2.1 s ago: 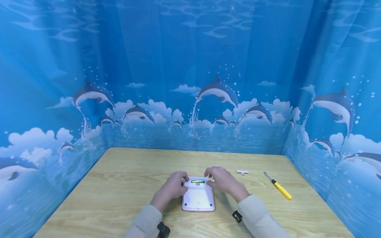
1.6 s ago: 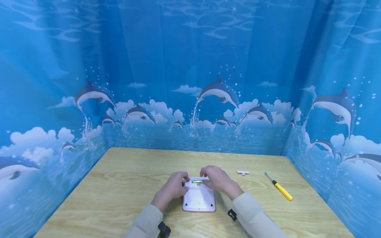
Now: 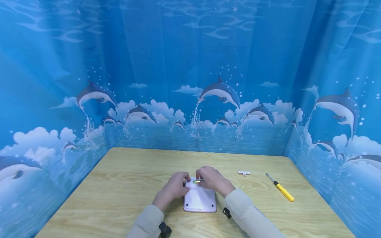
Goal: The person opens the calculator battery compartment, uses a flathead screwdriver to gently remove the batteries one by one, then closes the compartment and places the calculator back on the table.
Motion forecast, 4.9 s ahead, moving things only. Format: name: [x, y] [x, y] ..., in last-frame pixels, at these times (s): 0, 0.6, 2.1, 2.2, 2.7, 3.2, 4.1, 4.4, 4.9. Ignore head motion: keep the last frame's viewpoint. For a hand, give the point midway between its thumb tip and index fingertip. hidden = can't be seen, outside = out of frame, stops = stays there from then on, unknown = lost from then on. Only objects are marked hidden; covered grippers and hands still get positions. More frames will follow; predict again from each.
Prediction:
green battery: [199, 181] [198, 181] [198, 181] [198, 181] [199, 179] [202, 177] [207, 179] [210, 179] [213, 180]
right hand: [197, 183] [197, 183] [199, 183] [199, 183] [200, 180] [201, 179] [207, 182] [209, 183] [213, 184]

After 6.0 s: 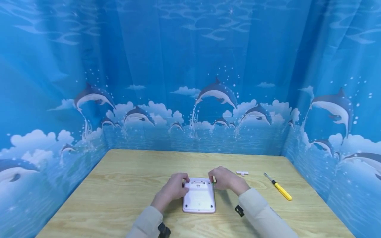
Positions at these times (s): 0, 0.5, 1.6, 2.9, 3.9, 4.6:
green battery: [214, 180] [215, 180] [220, 181] [222, 181] [226, 180] [227, 180]
right hand: [215, 185] [217, 185] [222, 186] [225, 187] [228, 186] [229, 186]

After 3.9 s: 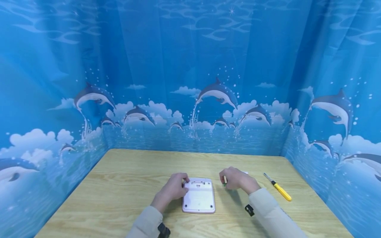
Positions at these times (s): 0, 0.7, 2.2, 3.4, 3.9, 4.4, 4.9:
green battery: [226, 180] [227, 181] [232, 180] [239, 180] [243, 180] [245, 181] [248, 183]
right hand: [227, 186] [229, 186] [234, 187] [240, 185] [243, 185] [246, 186] [249, 188]

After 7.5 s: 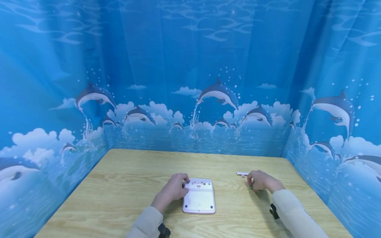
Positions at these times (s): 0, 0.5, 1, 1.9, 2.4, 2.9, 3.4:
right hand: [254, 188] [254, 189] [255, 189] [255, 188] [256, 189] [255, 188] [246, 181]

